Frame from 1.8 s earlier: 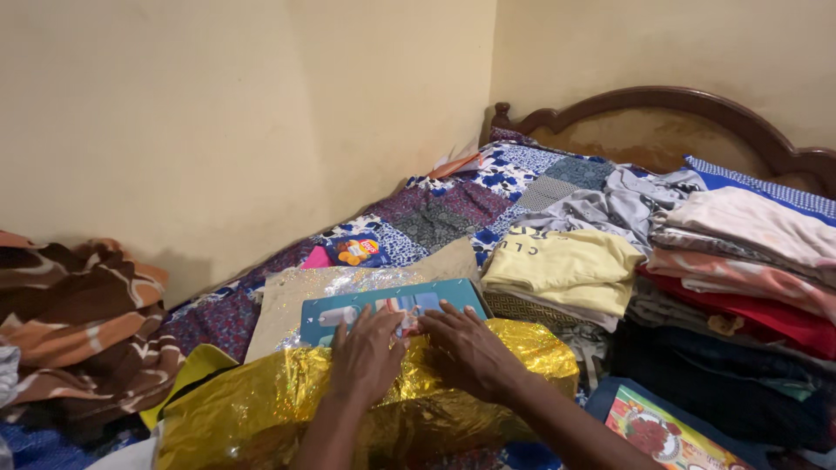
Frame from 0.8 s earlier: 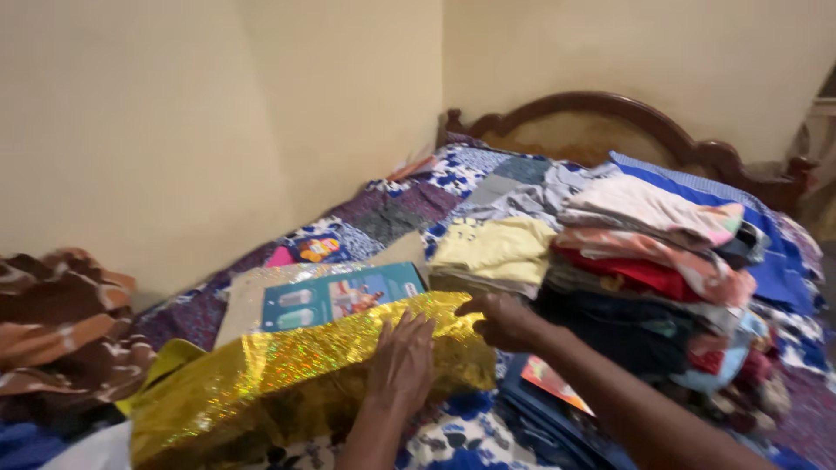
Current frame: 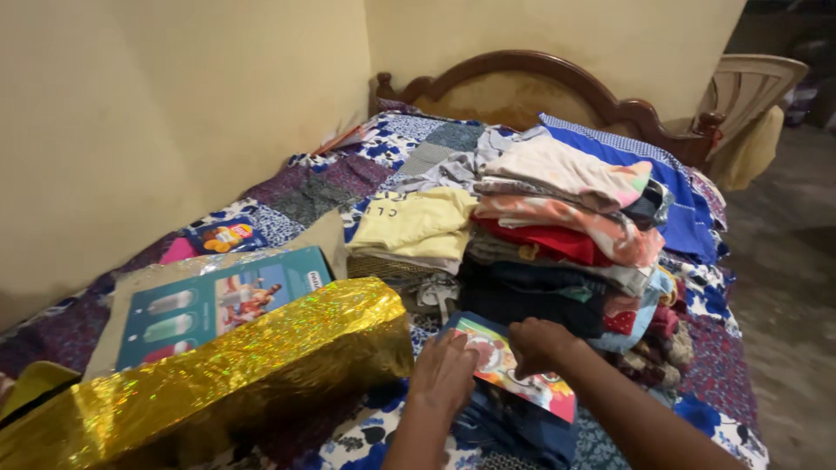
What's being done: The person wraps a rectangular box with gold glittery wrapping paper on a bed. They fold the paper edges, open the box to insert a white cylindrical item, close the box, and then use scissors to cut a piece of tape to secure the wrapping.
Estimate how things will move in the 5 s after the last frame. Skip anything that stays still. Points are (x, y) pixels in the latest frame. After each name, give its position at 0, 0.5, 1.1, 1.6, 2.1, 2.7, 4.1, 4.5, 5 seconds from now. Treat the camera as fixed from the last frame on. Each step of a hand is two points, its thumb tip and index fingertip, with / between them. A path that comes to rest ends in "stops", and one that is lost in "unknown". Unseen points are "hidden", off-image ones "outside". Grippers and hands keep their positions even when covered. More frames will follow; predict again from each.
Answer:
black-handled scissors: hidden hidden hidden hidden hidden (450, 317) (565, 379) (532, 370) (507, 355)
colorful printed card packet: (512, 368) (471, 365) (466, 349) (460, 353) (469, 347) (489, 365) (489, 365) (479, 356) (468, 338)
left hand: (466, 373)/(468, 367) (467, 415)/(475, 357) (474, 403)/(470, 373) (477, 389)/(465, 383) (467, 386)/(459, 376) (445, 343)/(438, 297) (480, 389)/(477, 386) (488, 392)/(482, 395) (473, 387)/(469, 384)
right hand: (522, 377)/(522, 349) (504, 414)/(477, 343) (485, 386)/(481, 362) (487, 367)/(489, 368) (487, 405)/(490, 385) (453, 333)/(466, 330) (562, 400)/(581, 415) (522, 382)/(540, 406) (495, 367)/(507, 381)

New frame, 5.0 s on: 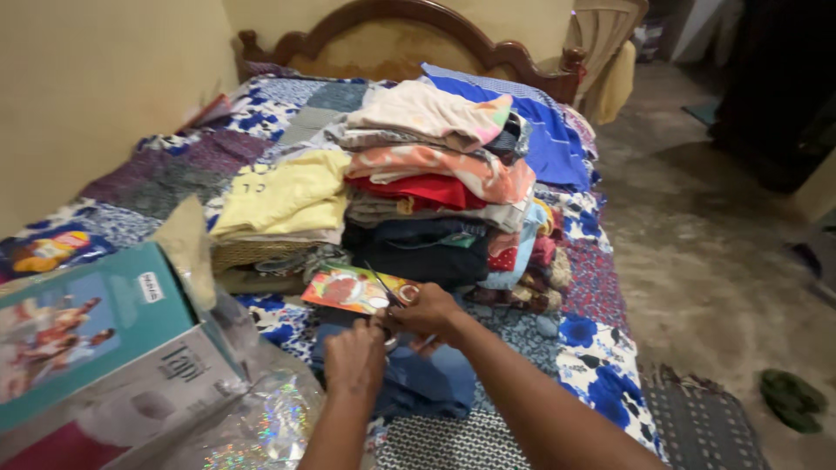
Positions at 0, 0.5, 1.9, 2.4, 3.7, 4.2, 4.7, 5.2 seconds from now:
black-handled scissors: (395, 299) (395, 273) (177, 278) outside (79, 322) (127, 357) (104, 380) (59, 388)
small roll of clear tape: hidden hidden (179, 333) hidden outside outside outside (10, 373)
colorful printed card packet: (362, 291) (355, 294) (284, 342) stops
left hand: (373, 337)/(370, 335) (386, 337)/(377, 333) (192, 348)/(178, 335) outside (16, 408)/outside (11, 381)/outside (15, 376)/outside (31, 384)/(9, 375)
right hand: (383, 313)/(399, 323) (387, 286)/(408, 305) (192, 294)/(202, 303) outside (88, 344)/(89, 342) (96, 364)/(151, 396) (101, 368)/(145, 441) (56, 351)/(118, 430)

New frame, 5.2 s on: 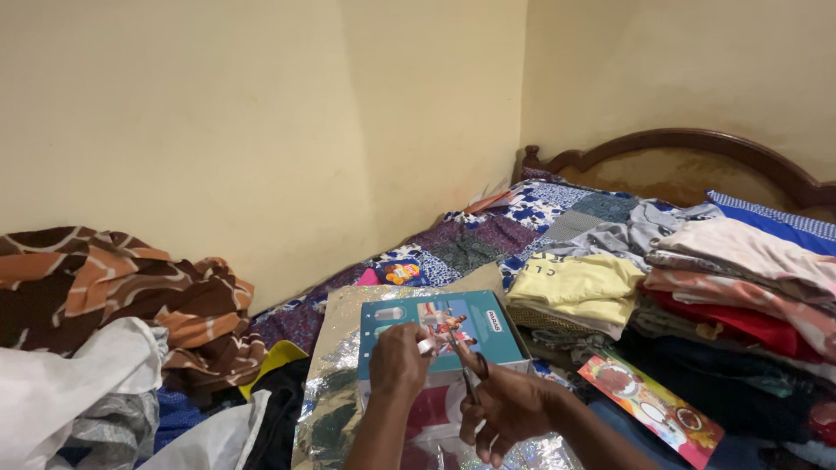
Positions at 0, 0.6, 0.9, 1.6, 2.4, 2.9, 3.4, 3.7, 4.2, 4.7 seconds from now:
black-handled scissors: (465, 367) (466, 363) (463, 361) (471, 364) (510, 351) (502, 348) (466, 338) (459, 351) (458, 353) (450, 364)
small roll of clear tape: (426, 345) (425, 343) (426, 342) (426, 338) (437, 333) (441, 313) (410, 296) (409, 297) (412, 318) (408, 322)
left hand: (433, 356)/(424, 345) (430, 353)/(424, 344) (432, 353)/(428, 344) (435, 346)/(429, 337) (443, 342)/(439, 330) (445, 320)/(438, 306) (413, 303)/(408, 292) (415, 305)/(411, 293) (417, 327)/(414, 321) (401, 329)/(408, 323)
right hand: (469, 344)/(489, 411) (468, 351)/(494, 408) (465, 357)/(494, 409) (467, 361)/(497, 407) (497, 339)/(516, 403) (463, 330)/(499, 378) (441, 328)/(485, 378) (444, 336)/(486, 391) (445, 334)/(483, 394) (440, 358)/(481, 409)

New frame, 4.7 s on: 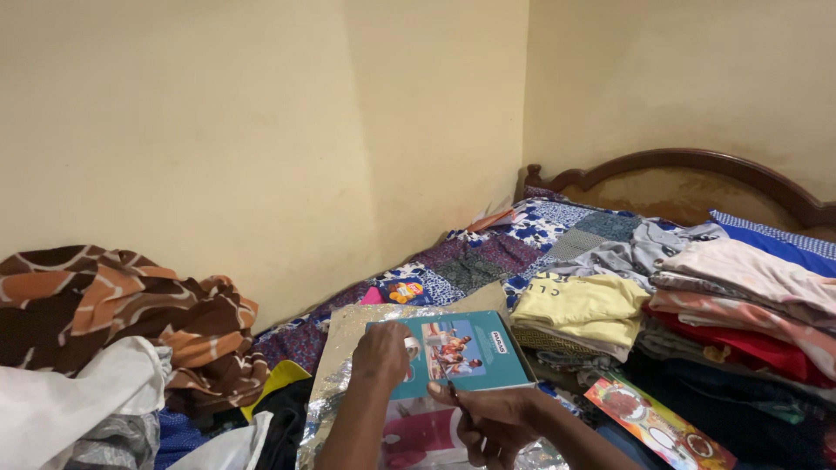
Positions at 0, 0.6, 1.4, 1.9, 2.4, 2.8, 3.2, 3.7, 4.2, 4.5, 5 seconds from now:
black-handled scissors: (452, 389) (449, 391) (453, 390) (452, 387) (452, 388) (464, 372) (462, 371) (461, 391) stops
small roll of clear tape: (410, 345) (417, 350) (421, 351) (421, 351) (420, 355) (420, 357) (428, 361) (435, 363) (434, 361) (435, 361) (444, 365)
left hand: (402, 352)/(410, 346) (420, 357)/(422, 348) (427, 359)/(420, 348) (430, 357)/(420, 349) (434, 358)/(421, 355) (435, 358)/(421, 364) (443, 365)/(428, 369) (451, 364)/(434, 365) (449, 366)/(436, 361) (451, 364)/(436, 364) (441, 360)/(436, 371)
right hand: (442, 382)/(484, 436) (432, 388)/(481, 433) (441, 384)/(480, 432) (444, 379)/(485, 431) (445, 378)/(480, 429) (449, 394)/(493, 410) (467, 397)/(492, 389) (460, 353)/(475, 360) (453, 353)/(455, 358) (455, 349)/(456, 352) (454, 346)/(456, 354)

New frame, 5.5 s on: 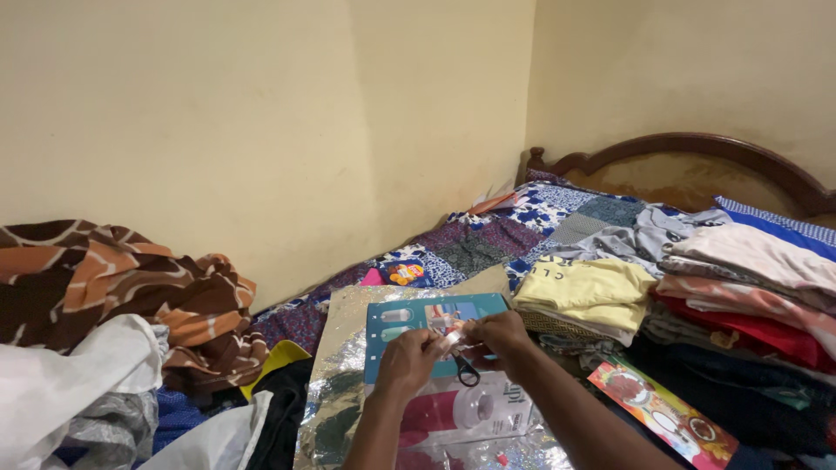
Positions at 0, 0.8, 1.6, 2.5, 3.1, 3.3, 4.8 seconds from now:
small roll of clear tape: (449, 339) (445, 360) (445, 352) (446, 351) (441, 347) (443, 345) (448, 349)
left hand: (447, 341)/(438, 349) (447, 359)/(441, 352) (446, 355)/(441, 337) (444, 351)/(442, 336) (443, 345)/(437, 334) (444, 345)/(436, 337) (445, 360)/(442, 336)
right hand: (467, 325)/(466, 336) (452, 340)/(451, 344) (457, 339)/(454, 344) (454, 341)/(454, 340) (453, 340)/(452, 343) (450, 340)/(453, 347) (469, 334)/(463, 333)

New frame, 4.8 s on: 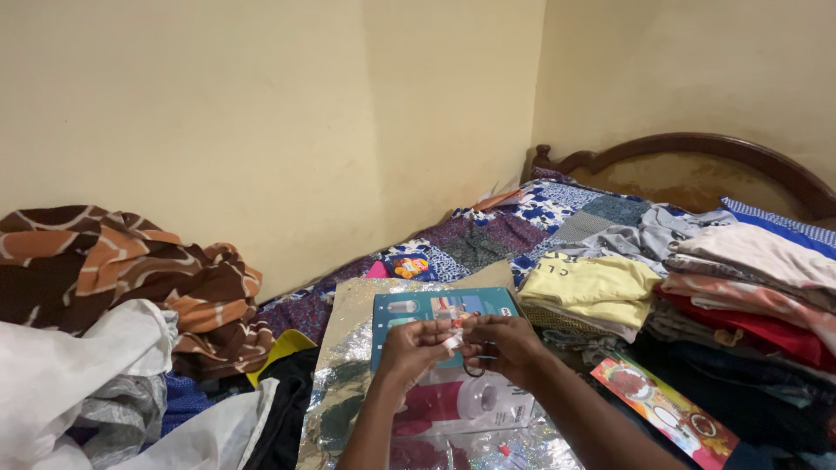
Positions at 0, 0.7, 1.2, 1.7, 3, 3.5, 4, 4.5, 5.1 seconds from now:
small roll of clear tape: (452, 342) (449, 350) (449, 343) (455, 351) (445, 346) (442, 346) (437, 340) (434, 340) (442, 346)
left hand: (449, 353)/(446, 329) (446, 341)/(452, 329) (453, 349)/(448, 331) (457, 346)/(451, 344) (452, 352)/(444, 331) (448, 355)/(444, 336) (438, 339)/(431, 328) (438, 340)/(429, 329) (447, 348)/(443, 331)
right hand: (473, 327)/(467, 327) (474, 332)/(467, 337) (480, 330)/(472, 335) (466, 333)/(472, 329) (472, 342)/(468, 342) (464, 335)/(463, 347) (472, 329)/(474, 337) (444, 350)/(444, 328) (469, 330)/(465, 331)

